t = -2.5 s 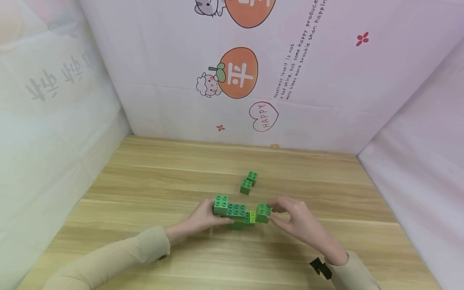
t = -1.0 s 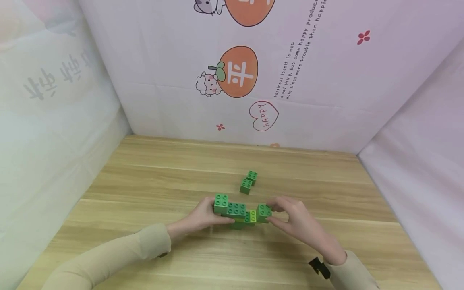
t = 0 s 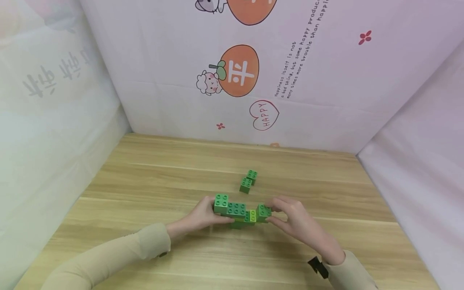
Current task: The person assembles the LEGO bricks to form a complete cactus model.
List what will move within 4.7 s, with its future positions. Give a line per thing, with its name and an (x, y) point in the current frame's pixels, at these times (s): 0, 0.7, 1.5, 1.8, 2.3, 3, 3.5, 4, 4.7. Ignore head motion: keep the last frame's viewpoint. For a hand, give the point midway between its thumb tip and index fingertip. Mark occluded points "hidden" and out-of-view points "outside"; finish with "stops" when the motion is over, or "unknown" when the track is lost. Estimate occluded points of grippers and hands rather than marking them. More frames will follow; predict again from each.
right hand: (270, 214) (270, 213) (270, 214) (269, 213) (272, 196) (266, 186) (265, 182) (264, 178) (259, 177)

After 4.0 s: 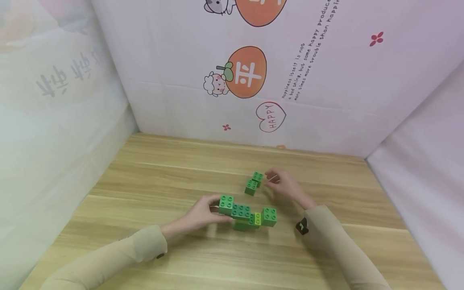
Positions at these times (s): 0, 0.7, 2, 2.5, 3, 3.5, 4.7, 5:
green 2x2 LEGO brick: (257, 178) (257, 178) (263, 177) (262, 179) (256, 185) (252, 190) (246, 204) (246, 207)
right hand: (270, 180) (265, 179) (272, 177) (270, 181) (266, 185) (262, 192) (256, 207) (255, 208)

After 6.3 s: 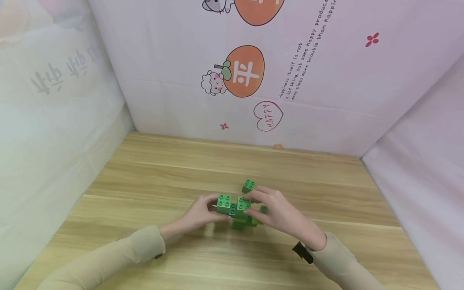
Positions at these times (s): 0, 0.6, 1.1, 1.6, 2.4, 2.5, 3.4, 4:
right hand: (248, 207) (248, 207) (248, 207) (251, 205) (262, 184) (262, 183) (261, 184) (257, 186)

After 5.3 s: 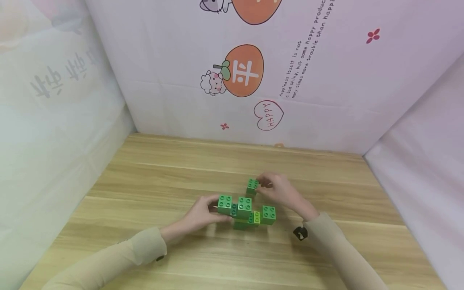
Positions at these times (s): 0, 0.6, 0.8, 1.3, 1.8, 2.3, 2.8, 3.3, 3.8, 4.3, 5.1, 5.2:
green 2x2 LEGO brick: (252, 187) (250, 185) (250, 185) (251, 185) (251, 187) (246, 194) (246, 197) stops
right hand: (260, 186) (258, 186) (259, 186) (261, 187) (262, 190) (258, 196) (257, 198) (256, 200) (254, 199) stops

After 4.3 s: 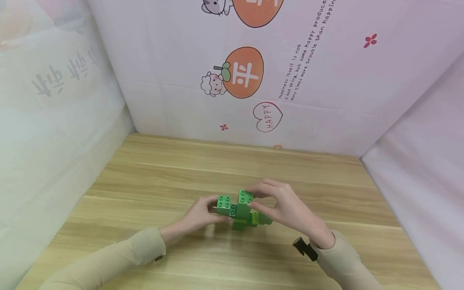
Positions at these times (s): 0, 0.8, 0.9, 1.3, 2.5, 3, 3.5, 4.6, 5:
right hand: (252, 200) (251, 199) (251, 200) (252, 200) (252, 201) (253, 203) (253, 201) (275, 212) (275, 214)

